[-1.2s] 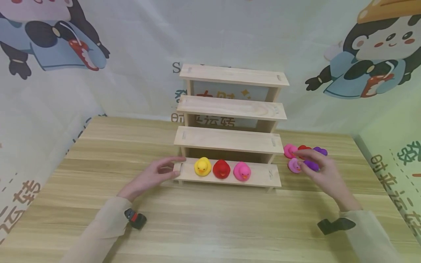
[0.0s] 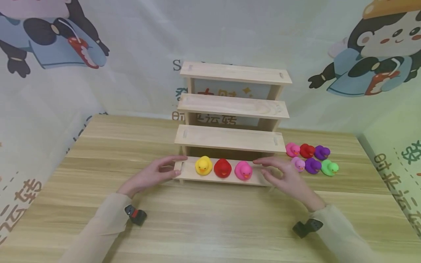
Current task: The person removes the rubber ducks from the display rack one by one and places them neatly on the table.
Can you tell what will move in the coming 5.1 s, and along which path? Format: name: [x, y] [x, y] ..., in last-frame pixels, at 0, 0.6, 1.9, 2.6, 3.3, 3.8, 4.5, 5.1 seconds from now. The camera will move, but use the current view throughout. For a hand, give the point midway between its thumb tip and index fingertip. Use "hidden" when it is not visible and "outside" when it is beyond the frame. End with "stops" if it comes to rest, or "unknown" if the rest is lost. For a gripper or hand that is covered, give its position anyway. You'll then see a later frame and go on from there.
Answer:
pink rubber duck: [243, 170] [243, 170] [256, 169] [270, 170] [291, 173] [300, 176] [306, 180] [306, 182]
right hand: [250, 165] [238, 166] [252, 166] [264, 166] [284, 169] [292, 171] [297, 174] [297, 176]

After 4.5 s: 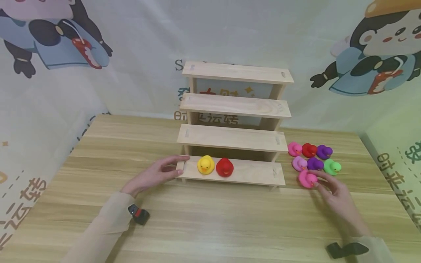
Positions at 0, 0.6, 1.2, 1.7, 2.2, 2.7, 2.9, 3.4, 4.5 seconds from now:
right hand: [299, 173] [299, 175] [300, 169] [289, 164] [271, 163] [248, 168] [239, 167] [223, 164] [224, 164]

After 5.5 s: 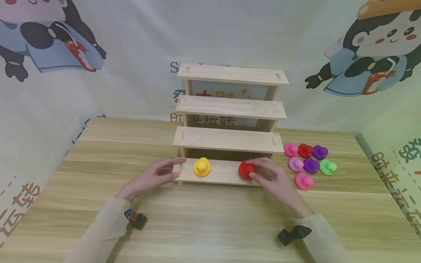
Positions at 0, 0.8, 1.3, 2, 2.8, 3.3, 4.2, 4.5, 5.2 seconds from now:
red rubber duck: [247, 170] [269, 171] [286, 170] [310, 172] [322, 178] [321, 182] stops
right hand: [241, 166] [263, 167] [279, 167] [301, 169] [313, 175] [311, 178] [313, 174] [311, 173] [287, 173]

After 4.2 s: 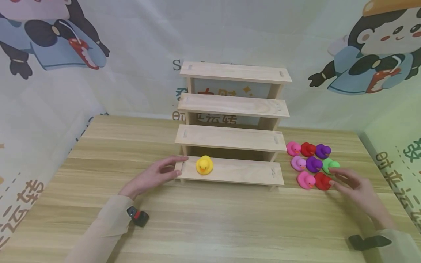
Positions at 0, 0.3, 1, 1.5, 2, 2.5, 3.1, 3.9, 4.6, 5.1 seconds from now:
yellow rubber duck: [205, 165] [205, 165] [205, 165] [205, 165] [205, 165] [205, 165] [205, 165] [204, 166] [209, 166] [221, 167]
right hand: [316, 173] [313, 172] [290, 172] [270, 169] [253, 167] [233, 167] [215, 164] [200, 163] [205, 164] [218, 165]

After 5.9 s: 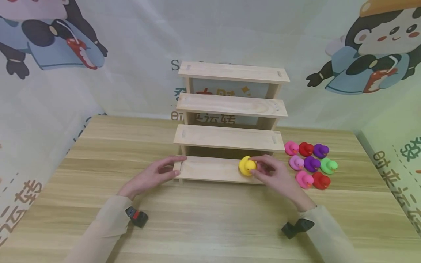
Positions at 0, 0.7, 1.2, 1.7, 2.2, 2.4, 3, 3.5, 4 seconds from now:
yellow rubber duck: [247, 166] [275, 165] [295, 164] [313, 162] [328, 163] [333, 164] [341, 173] [340, 182] [339, 183]
right hand: [242, 165] [269, 164] [287, 164] [305, 162] [320, 163] [326, 163] [332, 170] [331, 179] [330, 178]

